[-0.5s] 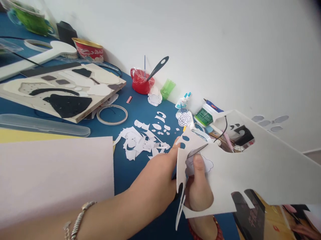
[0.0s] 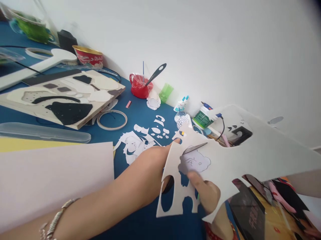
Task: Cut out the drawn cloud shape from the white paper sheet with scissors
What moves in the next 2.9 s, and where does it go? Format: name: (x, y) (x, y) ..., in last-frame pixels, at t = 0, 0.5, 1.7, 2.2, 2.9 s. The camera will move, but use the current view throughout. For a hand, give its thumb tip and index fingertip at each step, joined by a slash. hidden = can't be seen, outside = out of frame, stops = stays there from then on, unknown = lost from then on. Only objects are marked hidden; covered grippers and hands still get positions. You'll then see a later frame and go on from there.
white sheet with cloud drawing and cut-out holes: (222, 164) (215, 177) (192, 186) stops
scissors: (188, 151) (186, 158) (183, 164) (183, 165) (184, 163)
left hand: (169, 170)/(183, 160) (165, 174)/(180, 148) (157, 179)/(176, 142) (156, 180)/(179, 141) (158, 173)/(179, 140)
right hand: (184, 174)/(185, 170) (233, 204)/(246, 177) (187, 166)/(181, 164) (186, 167)/(183, 175) (186, 163)/(180, 157)

